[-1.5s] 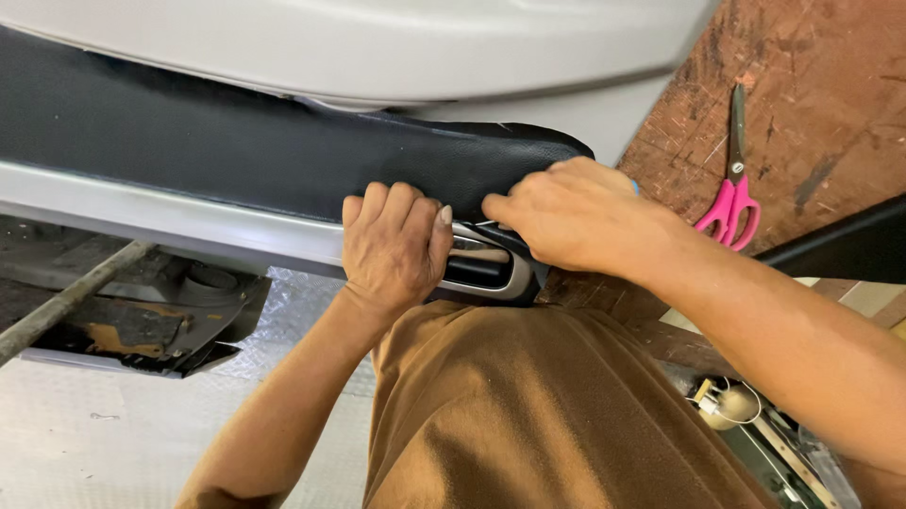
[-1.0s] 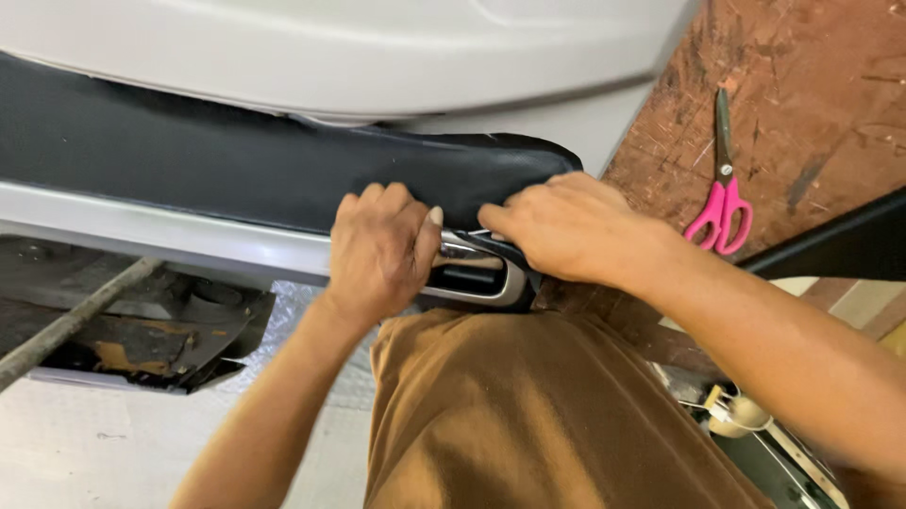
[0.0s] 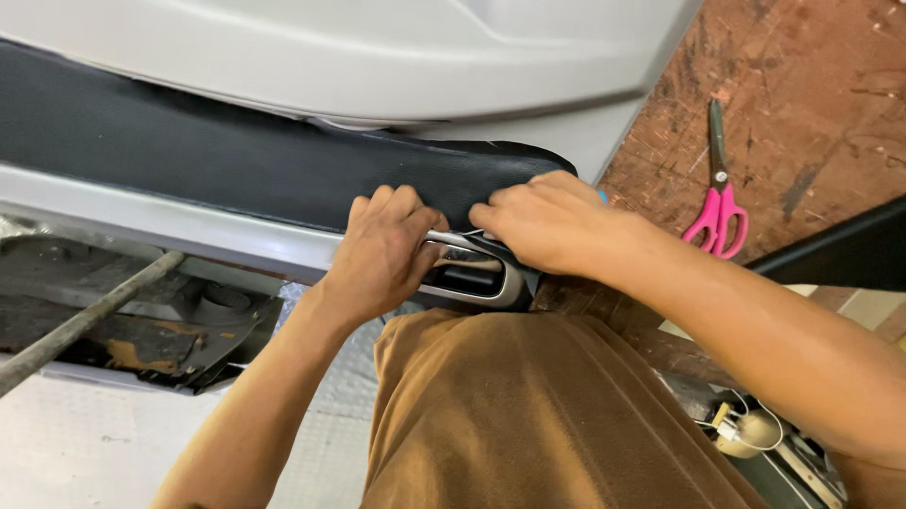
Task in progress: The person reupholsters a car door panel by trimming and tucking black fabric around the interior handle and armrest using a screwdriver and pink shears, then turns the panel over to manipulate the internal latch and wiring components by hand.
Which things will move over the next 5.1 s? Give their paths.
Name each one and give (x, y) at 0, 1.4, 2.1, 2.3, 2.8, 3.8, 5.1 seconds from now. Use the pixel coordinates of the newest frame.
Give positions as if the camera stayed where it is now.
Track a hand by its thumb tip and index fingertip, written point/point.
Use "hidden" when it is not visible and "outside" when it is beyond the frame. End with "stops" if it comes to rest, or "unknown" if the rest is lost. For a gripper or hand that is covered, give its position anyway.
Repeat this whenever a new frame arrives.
blue-handled screwdriver: (532, 216) (536, 213) (524, 213) (531, 216) (546, 240) (541, 229) (537, 253)
left hand: (437, 250)/(441, 231) (448, 254)/(444, 236) (449, 239)/(440, 238) (453, 246)/(444, 237) (442, 246)/(450, 224) (460, 252)/(437, 232) (461, 253)/(438, 231)
right hand: (501, 225)/(493, 226) (509, 233)/(499, 228) (497, 245)/(497, 241) (522, 226)/(507, 216) (543, 257)/(563, 244) (553, 233)/(543, 236) (566, 271)/(517, 247)

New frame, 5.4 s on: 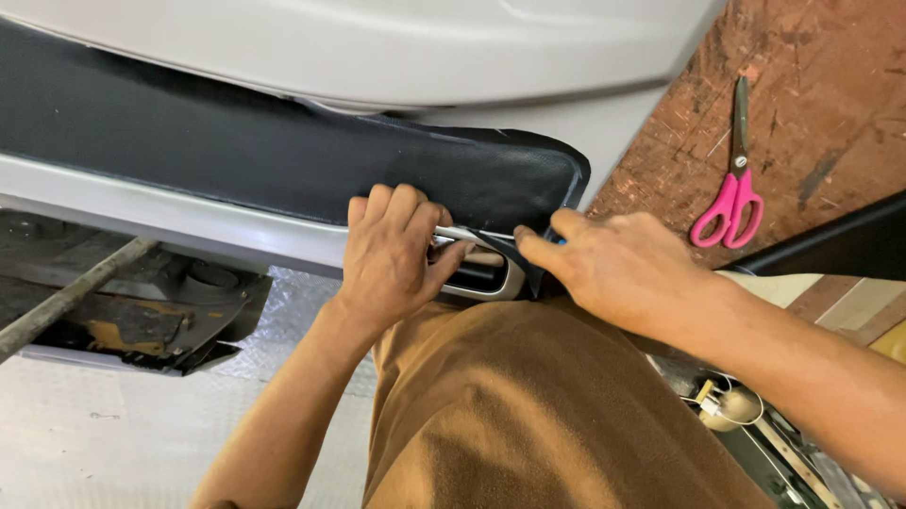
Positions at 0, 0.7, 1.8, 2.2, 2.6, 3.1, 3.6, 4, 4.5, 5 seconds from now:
blue-handled screwdriver: (544, 239) (539, 243) (543, 218) (536, 212) (538, 216) (560, 193) (535, 219) (557, 200) (549, 238) (548, 240)
right hand: (569, 262)/(515, 231) (544, 271)/(519, 239) (568, 225)/(507, 221) (534, 229)/(504, 229) (560, 232)/(513, 229) (589, 206)/(553, 200) (540, 233)/(508, 222) (587, 215)/(545, 215) (570, 254)/(541, 241) (568, 256)/(525, 237)

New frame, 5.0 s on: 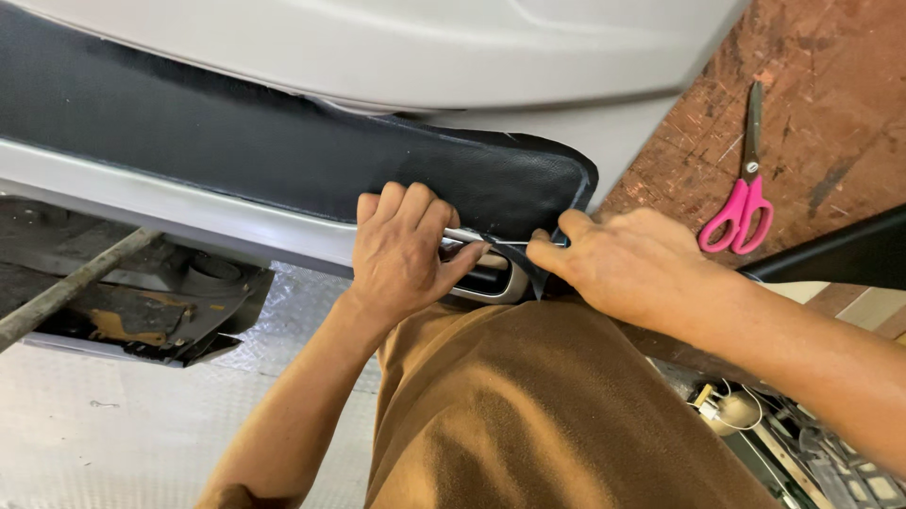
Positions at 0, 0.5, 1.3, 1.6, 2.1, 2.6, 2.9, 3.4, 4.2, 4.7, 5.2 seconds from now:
blue-handled screwdriver: (555, 243) (550, 237) (546, 227) (561, 225) (553, 242) (550, 244) (546, 243) (577, 257) (576, 271) (581, 286) (586, 299)
left hand: (485, 248)/(449, 229) (488, 251)/(448, 229) (462, 236)/(453, 230) (464, 247)/(456, 225) (475, 258)/(458, 230) (489, 261)/(464, 232) (490, 266)/(465, 237) (472, 256)/(471, 234) (492, 264)/(482, 235) (502, 274)/(501, 253) (501, 263)/(501, 244)
right hand: (576, 260)/(532, 240) (564, 253)/(541, 238) (564, 232)/(534, 236) (596, 229)/(535, 221) (563, 262)/(502, 231) (550, 256)/(504, 231) (544, 255)/(510, 240) (575, 264)/(549, 240) (588, 292)/(560, 266) (583, 304)/(561, 285) (585, 315)/(571, 296)

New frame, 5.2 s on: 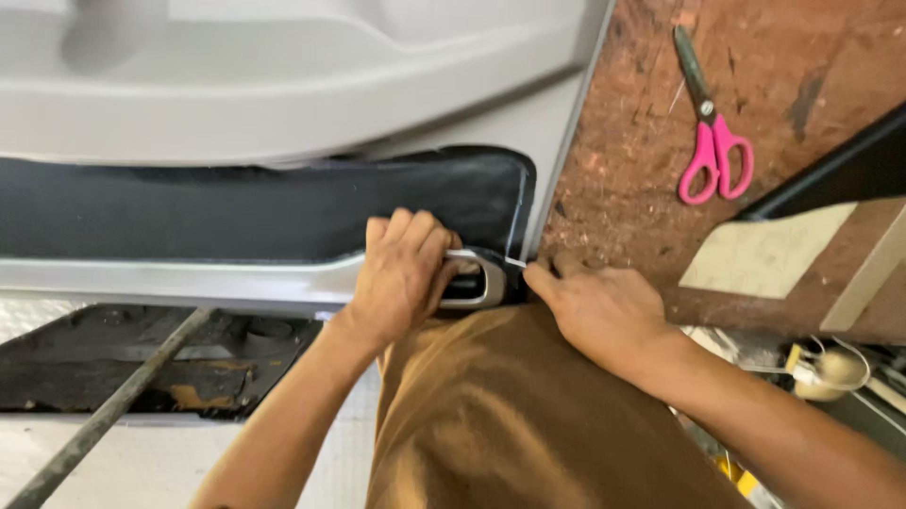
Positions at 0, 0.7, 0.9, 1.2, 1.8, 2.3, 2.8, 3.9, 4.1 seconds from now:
gray car door panel with black fabric: (276, 148) (276, 148) (276, 148) (276, 148) (276, 148) (276, 148) (276, 148) (168, 30) outside
blue-handled screwdriver: (558, 279) (547, 254) (539, 259) (561, 271) (555, 270) (570, 272) (560, 283) (564, 327) (566, 319)
left hand: (461, 263)/(455, 246) (465, 267)/(460, 248) (466, 271)/(461, 253) (472, 271)/(470, 252) (471, 275)/(470, 254) (471, 273)/(468, 252) (459, 265)/(481, 254) (151, 329)/(163, 323) (115, 303)/(162, 288)
right hand: (559, 295)/(543, 279) (554, 262)/(518, 252) (530, 264)/(522, 258) (570, 285)/(557, 271) (548, 280)/(534, 267) (568, 283)/(557, 266) (555, 296)/(547, 280) (531, 265)/(531, 251) (545, 249)/(546, 237)

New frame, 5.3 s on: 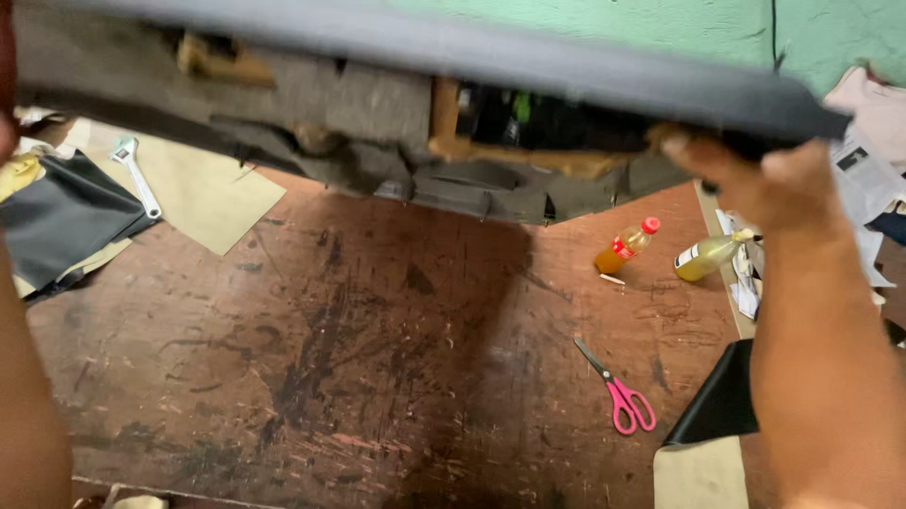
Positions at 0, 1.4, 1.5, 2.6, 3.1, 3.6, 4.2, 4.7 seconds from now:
gray car door panel with black fabric: (425, 106) (480, 38) (480, 36) (484, 25) (467, 45) (465, 30) (448, 24) (444, 27)
blue-handled screwdriver: hidden (702, 4) (697, 5) (608, 14) (668, 45) hidden hidden hidden
left hand: (138, 88)/(145, 76) (546, 71)/(530, 13) (548, 63)/(531, 2) (467, 8)/outside outside (488, 13)/outside outside outside
right hand: (670, 129)/(675, 102) outside outside outside outside outside outside outside

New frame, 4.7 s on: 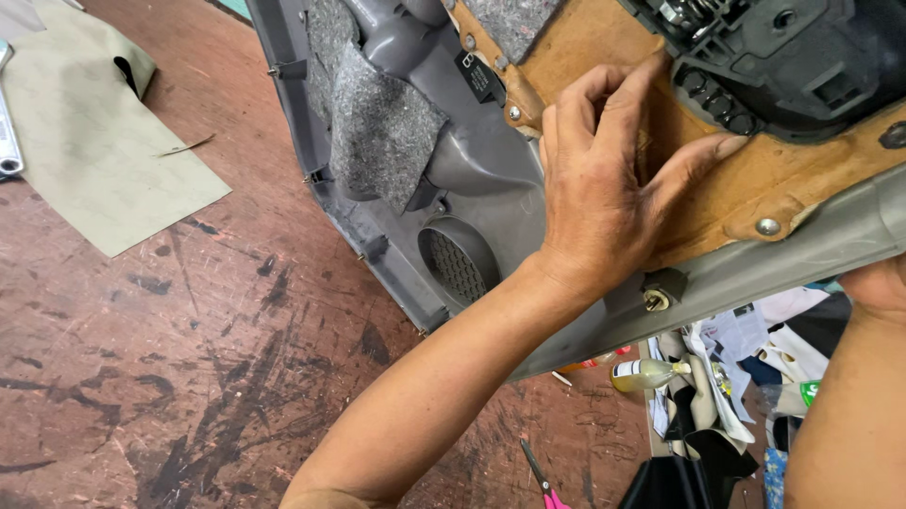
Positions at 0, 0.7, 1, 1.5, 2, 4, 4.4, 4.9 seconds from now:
gray car door panel with black fabric: (552, 120) (559, 122) (562, 126) (599, 120) (618, 114) (510, 108) (500, 97) (521, 103)
blue-handled screwdriver: hidden hidden hidden hidden (861, 272) (815, 281) (832, 285) (881, 332)
left hand: (723, 152)/(650, 72) (677, 86)/(652, 92) (664, 91)/(648, 96) (656, 148)/(695, 101) (687, 171)/(623, 60) (641, 107)/(606, 26) (661, 144)/(681, 65) (602, 175)/(640, 119)
right hand: outside/(853, 106) outside/(853, 100) outside/(853, 94) outside/(868, 84) outside/(827, 63) (896, 176)/(833, 105) outside/(894, 125) outside

